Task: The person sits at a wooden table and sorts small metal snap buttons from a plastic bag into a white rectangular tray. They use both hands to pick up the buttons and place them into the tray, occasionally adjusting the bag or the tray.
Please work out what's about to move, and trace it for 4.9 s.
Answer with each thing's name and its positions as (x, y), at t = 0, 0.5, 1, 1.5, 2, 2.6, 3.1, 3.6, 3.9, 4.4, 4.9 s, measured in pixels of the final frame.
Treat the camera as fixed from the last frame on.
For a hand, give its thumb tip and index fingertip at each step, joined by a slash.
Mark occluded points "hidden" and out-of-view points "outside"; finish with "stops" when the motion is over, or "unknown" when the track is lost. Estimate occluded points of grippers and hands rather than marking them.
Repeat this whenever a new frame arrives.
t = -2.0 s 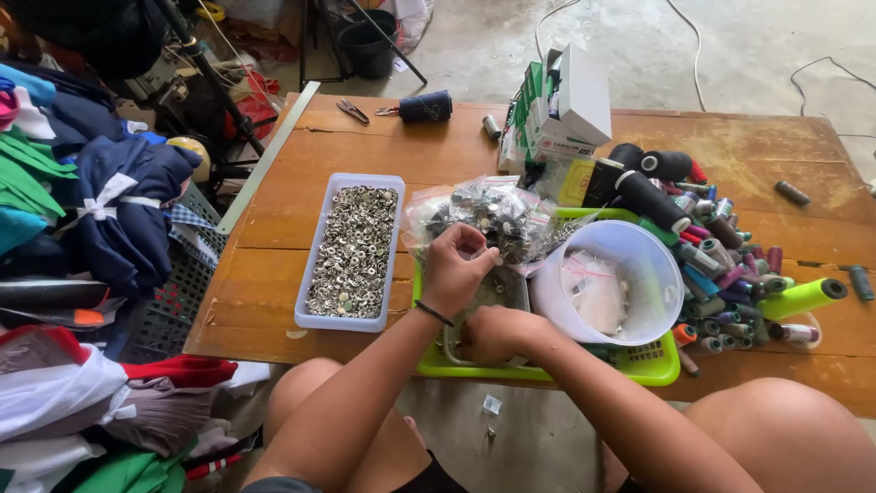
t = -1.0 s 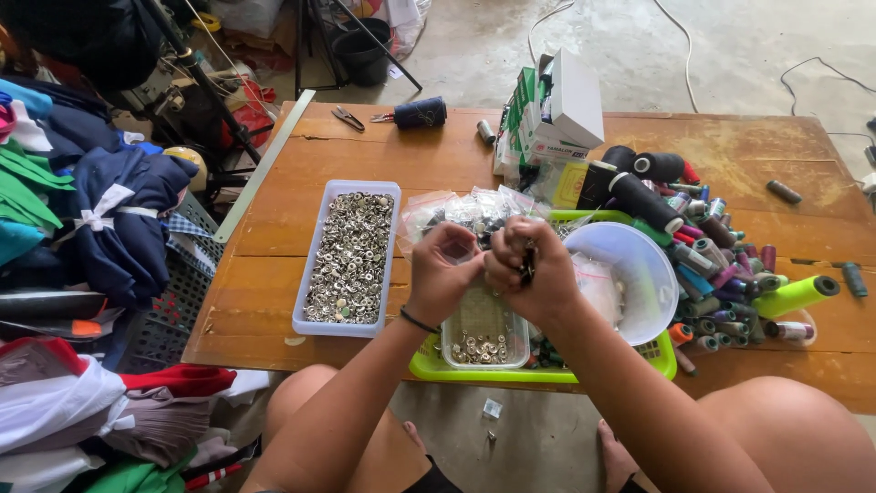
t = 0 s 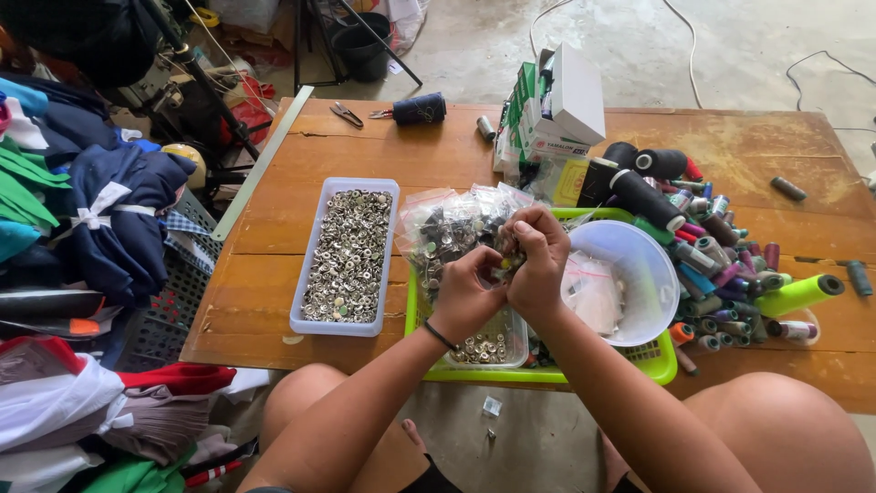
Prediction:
small clear zip bag: (490, 275) (488, 279) (486, 279) (485, 281) (478, 275) (476, 268) (472, 291) (487, 288) (502, 263) (486, 248) (523, 236)
handful of metal snap buttons: (511, 251) (501, 264) (493, 273) (489, 279) (483, 279) (476, 278) (471, 294) (490, 296) (501, 272) (494, 256) (537, 237)
left hand: (516, 283)/(509, 268) (513, 277)/(501, 276) (513, 274)/(501, 278) (508, 278)/(491, 282) (510, 276)/(501, 268) (504, 277)/(493, 235) (459, 245)/(494, 222) (467, 243)/(505, 248) (511, 292)/(512, 274) (527, 255)/(514, 249) (447, 234)/(455, 224)
right hand: (523, 222)/(513, 232) (510, 224)/(500, 236) (504, 232)/(493, 241) (501, 237)/(487, 242) (476, 244)/(468, 242) (491, 270)/(497, 280) (481, 308)/(474, 294) (493, 295)/(501, 296) (510, 259)/(516, 260) (496, 271)/(497, 251) (536, 253)/(539, 246)

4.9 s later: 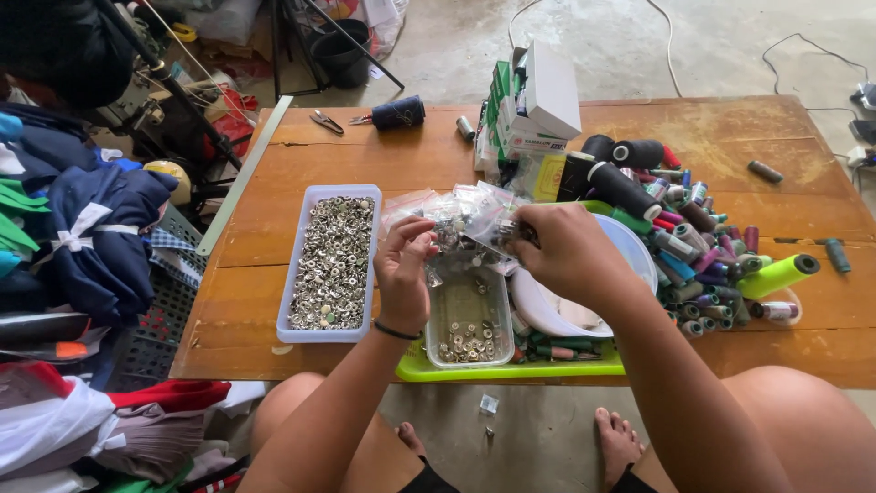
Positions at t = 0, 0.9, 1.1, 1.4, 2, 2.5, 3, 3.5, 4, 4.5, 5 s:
small clear zip bag: (501, 233) (488, 288) (488, 287) (482, 245) (478, 249) (476, 262) (476, 270) (483, 259) (464, 220) stops
handful of metal snap buttons: (515, 233) (499, 247) (496, 251) (491, 255) (480, 259) (477, 269) (477, 276) (485, 266) (465, 227) stops
left hand: (426, 235)/(434, 225) (435, 237)/(444, 231) (439, 239)/(447, 235) (432, 230)/(453, 229) (463, 246)/(464, 244) (470, 250)/(471, 252) (479, 260)/(475, 265) (464, 253)/(462, 259) (412, 223)/(416, 227) (450, 242)/(450, 246) (466, 248)/(469, 250)
right hand: (515, 248)/(517, 242) (505, 297)/(512, 288) (506, 294)/(513, 284) (500, 266)/(500, 260) (491, 251)/(494, 250) (490, 256)/(490, 254) (485, 260)/(487, 262) (502, 242)/(502, 245) (468, 203)/(470, 205) (525, 201)/(529, 195) (584, 287)/(560, 263)

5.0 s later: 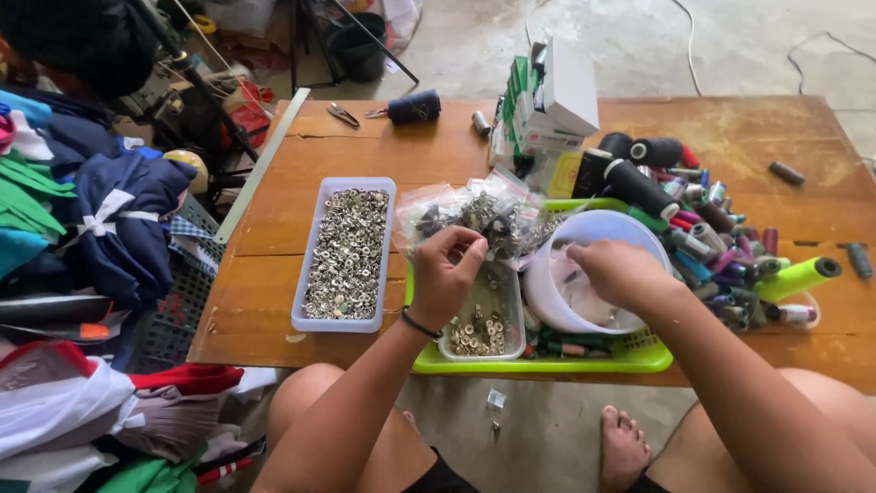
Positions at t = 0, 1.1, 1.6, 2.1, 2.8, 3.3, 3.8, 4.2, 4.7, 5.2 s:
small clear zip bag: hidden (565, 257) (546, 240) (494, 248) (476, 239) (468, 237) (472, 222) (478, 224) (483, 226) (444, 229)
left hand: (481, 242)/(484, 245) (544, 273)/(544, 262) (532, 234)/(529, 234) (517, 220)/(504, 222) (500, 206)/(470, 224) (486, 191)/(479, 187) (512, 242)/(487, 200) (523, 234)/(490, 203) (516, 253)/(499, 225) (484, 198)/(472, 197)
right hand: (598, 285)/(574, 260) (587, 262)/(586, 227) (559, 245)/(572, 187) (537, 246)/(549, 237) (476, 321)/(462, 309) (484, 313)/(480, 309) (508, 256)/(502, 266) (532, 234)/(482, 225) (516, 264)/(483, 261) (487, 308)/(489, 311)

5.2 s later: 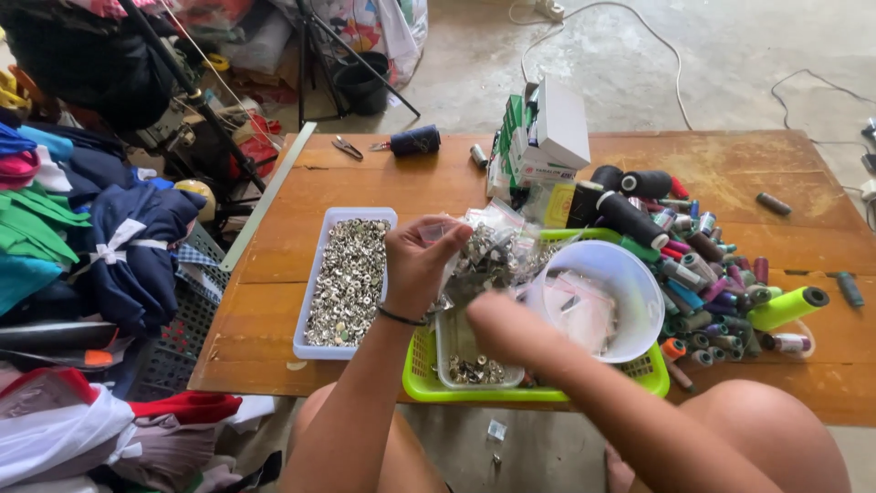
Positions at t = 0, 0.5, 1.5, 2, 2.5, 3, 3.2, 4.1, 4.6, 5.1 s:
small clear zip bag: (441, 260) (457, 260) (463, 260) (467, 253) (468, 250) (463, 246) (453, 243) (481, 260) (503, 279) (507, 284)
left hand: (478, 231)/(467, 230) (487, 233)/(480, 232) (493, 239)/(487, 236) (502, 252)/(486, 232) (502, 251)/(484, 230) (500, 249)/(476, 228) (492, 243)/(464, 230) (509, 275)/(496, 253) (529, 297)/(513, 276) (532, 294)/(514, 281)
right hand: (484, 336)/(486, 338) (475, 329)/(475, 335) (491, 372)/(480, 377) (472, 372)/(477, 373) (458, 377)/(457, 381) (450, 370)/(468, 381) (453, 332)/(468, 348) (544, 208)/(539, 226) (562, 207)/(550, 232) (553, 214)/(543, 239)

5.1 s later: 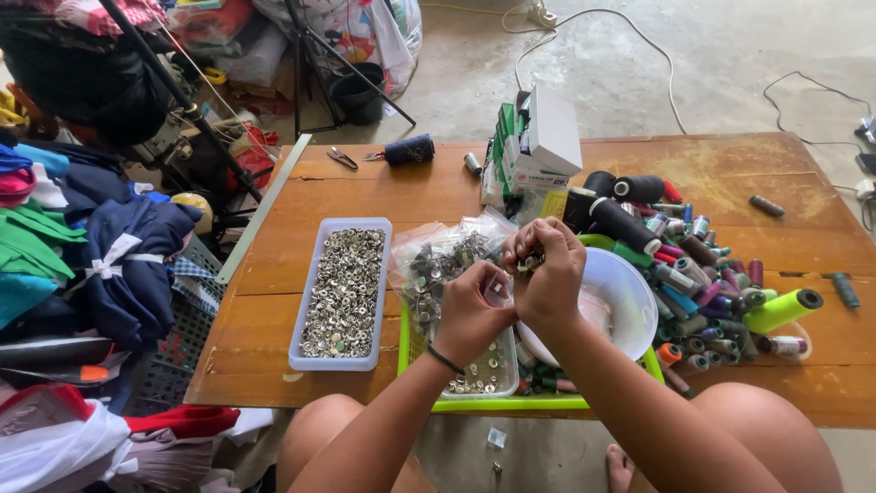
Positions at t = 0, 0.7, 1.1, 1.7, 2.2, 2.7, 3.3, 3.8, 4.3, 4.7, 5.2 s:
small clear zip bag: (497, 292) (493, 287) (492, 287) (492, 288) (491, 291) (492, 289) (494, 293) (491, 294) (481, 289) (481, 285) (478, 278)
handful of metal snap buttons: (530, 259) (520, 262) (518, 261) (513, 258) (514, 255) (513, 257) (511, 264) (492, 296) (482, 291) hidden hidden
left hand: (523, 301)/(504, 288) (517, 293)/(501, 286) (521, 289)/(503, 289) (515, 279)/(501, 291) (511, 284)/(504, 285) (518, 288)/(504, 288) (516, 292)/(509, 291) (510, 291)/(502, 293) (506, 292)/(497, 287) (508, 295)/(493, 282) (504, 288)/(493, 274)
right hand: (540, 221)/(531, 247) (529, 225)/(518, 248) (527, 224)/(515, 245) (523, 225)/(509, 241) (525, 228)/(509, 237) (522, 232)/(506, 239) (522, 233)/(506, 238) (520, 236)/(504, 240) (500, 288)/(487, 291) (499, 277)/(489, 279) (492, 284)/(487, 274)

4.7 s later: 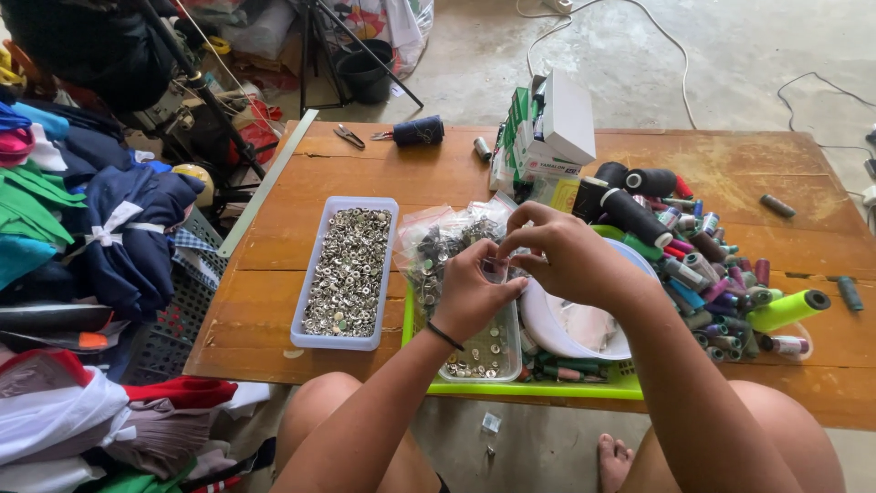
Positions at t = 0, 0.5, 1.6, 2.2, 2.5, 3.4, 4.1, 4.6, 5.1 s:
small clear zip bag: (494, 270) (491, 262) (457, 243) (461, 244) (463, 244) (470, 251) stops
left hand: (521, 281)/(505, 267) (517, 274)/(506, 259) (480, 240)/(469, 238) (482, 243)/(472, 240) (486, 243)/(475, 240) (492, 251)/(483, 245) stops
right hand: (514, 262)/(503, 264) (506, 269)/(502, 258) (472, 357)/(473, 363) (460, 344)/(465, 349) (459, 352)/(453, 346) (467, 356)/(463, 364) (465, 362)/(468, 363) (464, 368)/(476, 369) (434, 378)/(483, 380)

